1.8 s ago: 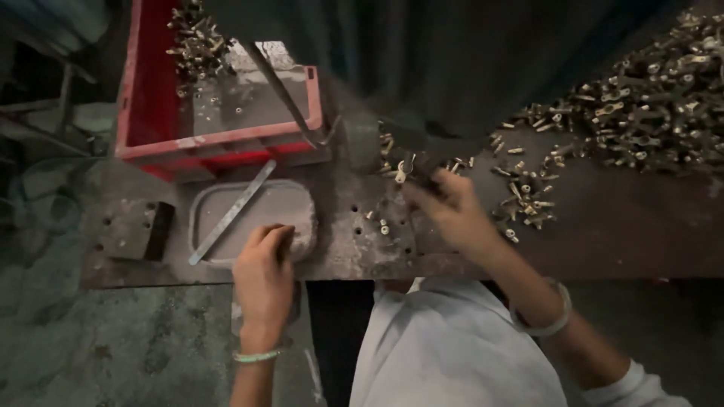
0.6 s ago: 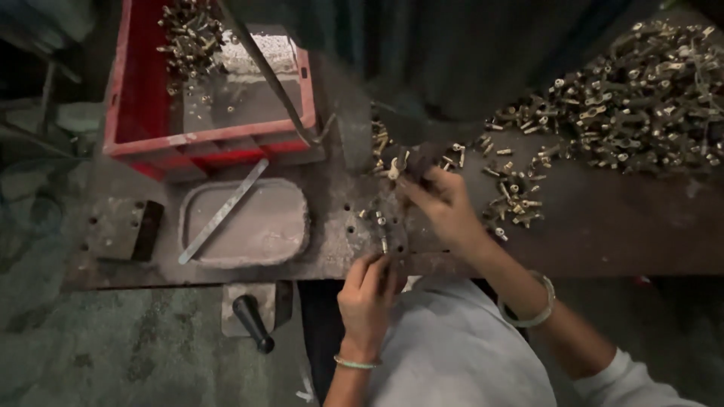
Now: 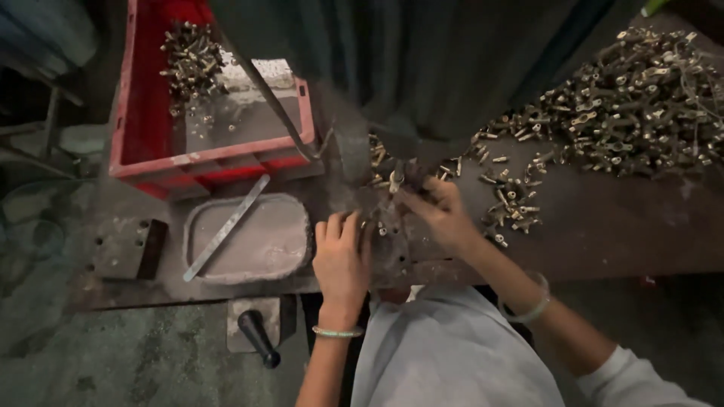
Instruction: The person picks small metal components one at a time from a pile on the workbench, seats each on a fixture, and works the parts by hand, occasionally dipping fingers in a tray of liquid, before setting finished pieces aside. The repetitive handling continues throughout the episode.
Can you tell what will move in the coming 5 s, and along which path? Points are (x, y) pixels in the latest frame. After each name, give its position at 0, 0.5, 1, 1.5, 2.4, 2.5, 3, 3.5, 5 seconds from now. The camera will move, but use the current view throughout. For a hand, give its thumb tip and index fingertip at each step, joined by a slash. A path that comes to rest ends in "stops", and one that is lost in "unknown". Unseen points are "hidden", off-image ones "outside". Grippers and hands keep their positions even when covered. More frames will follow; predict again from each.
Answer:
dark rag: (416, 176) (415, 183) (407, 210) (400, 228) (419, 192) (418, 181) (419, 178) (406, 172) (408, 174)
brass valve body: (394, 182) (391, 184) (392, 216) (354, 222) stops
brass valve body: (382, 230) (382, 230) hidden hidden hidden (397, 179) (409, 171) (398, 176) (396, 174)
brass valve body: hidden hidden hidden hidden hidden hidden hidden (451, 282) (378, 234)
left hand: (368, 230)/(360, 211) (363, 241)/(357, 226) (359, 223)/(364, 199) (294, 220)/(293, 205) (416, 242)/(416, 230) (461, 247)/(467, 228) (512, 231)/(495, 212) (450, 261)/(450, 263) (456, 227)/(460, 215)
right hand: (405, 196)/(396, 192) (400, 195)/(394, 190) (402, 227)/(392, 213) (420, 258)/(407, 243) (404, 199)/(398, 193) (398, 197)/(393, 194) (402, 194)/(393, 184) (400, 195)/(391, 190) (393, 193)/(386, 184)

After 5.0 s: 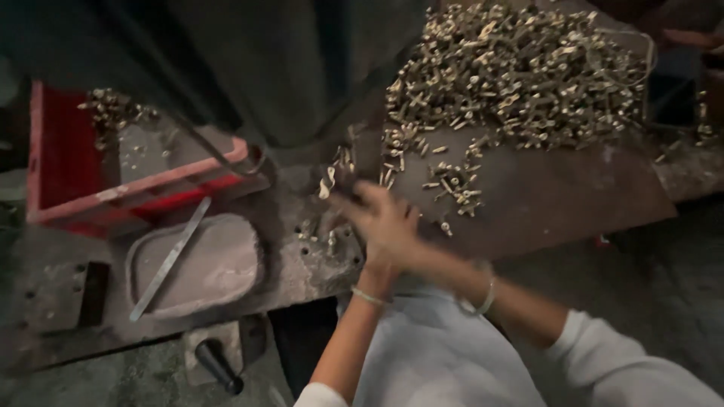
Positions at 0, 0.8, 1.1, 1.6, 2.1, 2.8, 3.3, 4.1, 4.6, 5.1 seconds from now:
dark rag: (344, 183) (350, 184) (353, 184) (349, 186) (349, 180) (349, 190) (354, 213) (437, 192) (560, 88) (489, 119)
brass valve body: (305, 234) (305, 234) (305, 234) (305, 234) (301, 238) (308, 257) hidden hidden hidden hidden
brass valve body: (326, 185) (335, 190) (336, 191) (331, 190) (330, 187) (332, 196) (344, 222) (308, 238) stops
small brass pin: hidden (229, 277) (233, 278) (319, 274) hidden hidden hidden hidden hidden hidden
left hand: (409, 226)/(410, 214) (230, 285)/(227, 275) (231, 279)/(229, 270) (320, 291)/(310, 285) (298, 246)/(284, 241) (301, 268)/(286, 248) (305, 247)/(308, 220) (276, 255)/(259, 236) (311, 260)/(297, 239) (378, 284)/(365, 265)
right hand: (331, 204)/(324, 196) (342, 204)/(333, 200) (343, 207)/(337, 203) (337, 206)/(332, 209) (338, 204)/(331, 204) (339, 209)/(330, 211) (353, 233)/(345, 230) (445, 212)/(444, 200) (539, 103)/(555, 109) (389, 85)/(395, 47)

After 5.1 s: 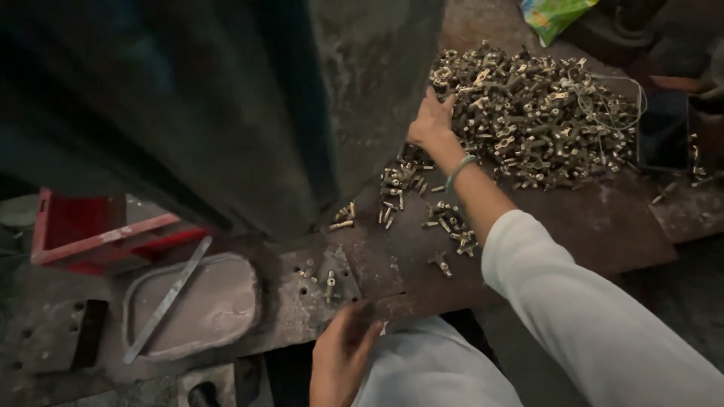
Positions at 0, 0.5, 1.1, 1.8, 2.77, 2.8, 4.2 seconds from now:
dark rag: (486, 159) (426, 184) (395, 175) (453, 188) (503, 217) (503, 217) (357, 231)
brass valve body: (330, 283) (330, 283) (330, 283) (330, 283) (330, 283) (330, 283) (336, 228)
left hand: (377, 326)/(364, 305) (424, 334)/(409, 309) (472, 303)/(439, 256) (474, 279)/(440, 233) (364, 234)/(363, 234) (364, 233)/(364, 234) (330, 250)/(301, 232)
right hand: (388, 125)/(394, 90) (423, 199)/(427, 190) (391, 196)/(400, 186) (448, 189)/(445, 194) (488, 225)/(483, 230) (488, 225)/(483, 230) (345, 250)/(337, 245)

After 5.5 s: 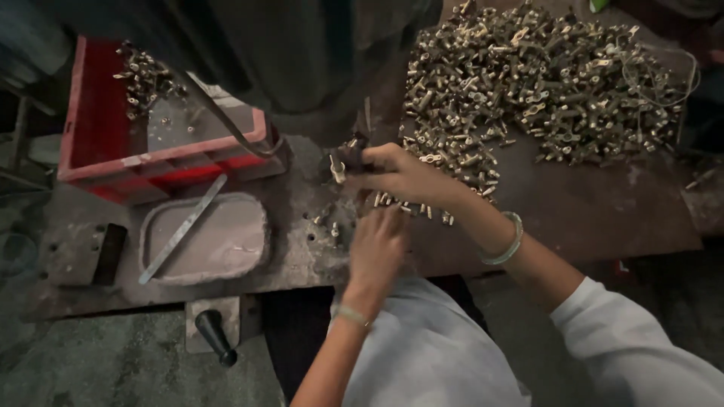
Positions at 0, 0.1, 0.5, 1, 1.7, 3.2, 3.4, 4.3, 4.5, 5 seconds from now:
dark rag: (353, 158) (354, 161) (368, 175) (371, 170) (369, 168) (371, 182) (373, 181) (380, 220) (383, 217) (366, 229)
brass valve body: (320, 218) (320, 218) (320, 218) (320, 218) (320, 218) (323, 253) (292, 210) hidden hidden hidden
brass valve body: (337, 170) (339, 169) (349, 173) (353, 174) (353, 175) (354, 183) (355, 183) (363, 221) (363, 214) (331, 232)
brass valve body: (335, 232) (335, 232) (335, 232) (335, 232) (335, 232) (335, 232) (335, 232) (335, 232) (335, 232) (342, 199)
small brass pin: hidden hidden hidden (261, 246) (334, 255) hidden hidden hidden hidden hidden
left hand: (399, 237)/(402, 218) (412, 223)/(414, 207) (321, 273)/(321, 261) (253, 251)/(251, 240) (332, 273)/(326, 264) (336, 258)/(321, 239) (312, 226)/(287, 198) (343, 237)/(344, 215) (336, 241)/(332, 218) (277, 229)/(270, 210)
right hand: (351, 185)/(342, 181) (351, 184)/(342, 178) (352, 193)/(347, 195) (357, 193)/(349, 189) (358, 186)/(351, 181) (362, 195)/(354, 192) (365, 191)/(357, 191) (374, 224)/(368, 210) (372, 223)/(368, 226) (377, 253)/(368, 248)

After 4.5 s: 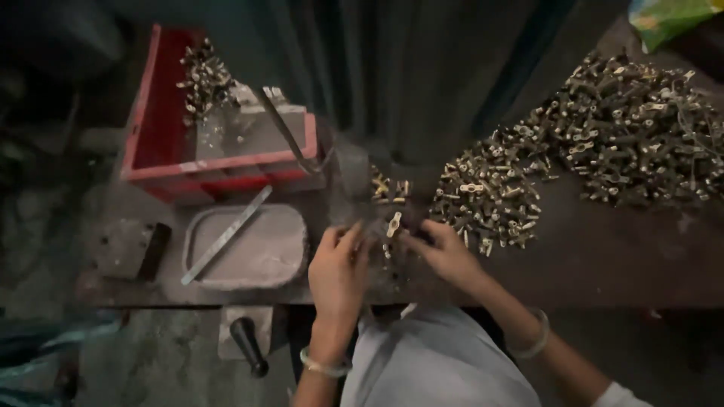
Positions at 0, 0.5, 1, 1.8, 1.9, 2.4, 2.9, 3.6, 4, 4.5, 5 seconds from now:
dark rag: (414, 230) (396, 241) (413, 195) (404, 187) (405, 182) (407, 184) (406, 180) (411, 180) stops
brass valve body: (394, 225) (361, 240) (361, 240) (361, 240) (361, 240) (361, 240) (361, 240) (361, 240) (361, 240) (361, 240) (368, 226)
brass valve body: (387, 252) (399, 217) (409, 184) (413, 185) (418, 188) (414, 197) (398, 198) (373, 194) (370, 196) (374, 201) (386, 198)
brass valve body: hidden hidden hidden (471, 253) (464, 275) (409, 251) (368, 266) stops
small brass pin: hidden hidden hidden hidden hidden hidden hidden (287, 248) (320, 258) (365, 267) hidden
left hand: (368, 251)/(365, 228) (312, 234)/(306, 215) (394, 207)/(384, 180) (437, 259)/(444, 255) (428, 284)/(433, 274) (377, 272)/(381, 246) (422, 244)/(423, 228) (285, 251)/(285, 247) (314, 265)/(312, 256) (366, 282)/(360, 270) (374, 245)/(359, 221)
right hand: (403, 235)/(399, 237) (405, 264)/(397, 259) (396, 211)/(391, 200) (397, 202)/(394, 198) (401, 201)/(391, 195) (401, 202)/(387, 193) (394, 212)/(387, 203) (397, 202)/(394, 200) stops

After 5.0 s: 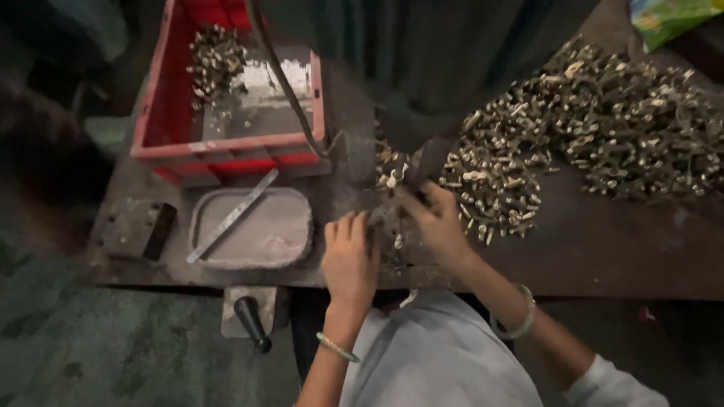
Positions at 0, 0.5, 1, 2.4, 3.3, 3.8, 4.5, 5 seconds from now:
brass valve body: (371, 219) (363, 248) (389, 186) hidden hidden hidden hidden hidden
brass valve body: (398, 242) (398, 242) (398, 242) (409, 167) (420, 168) (418, 175) (413, 176) (396, 182)
brass valve body: hidden hidden hidden hidden (435, 251) (385, 236) (383, 242) (383, 242)
small brass pin: hidden hidden hidden hidden hidden hidden (426, 290) (291, 239)
left hand: (377, 237)/(364, 212) (367, 259)/(358, 239) (372, 214)/(367, 183) (394, 204)/(388, 176) (429, 260)/(428, 244) (378, 266)/(388, 239) (435, 281)/(433, 267) (288, 244)/(285, 235)

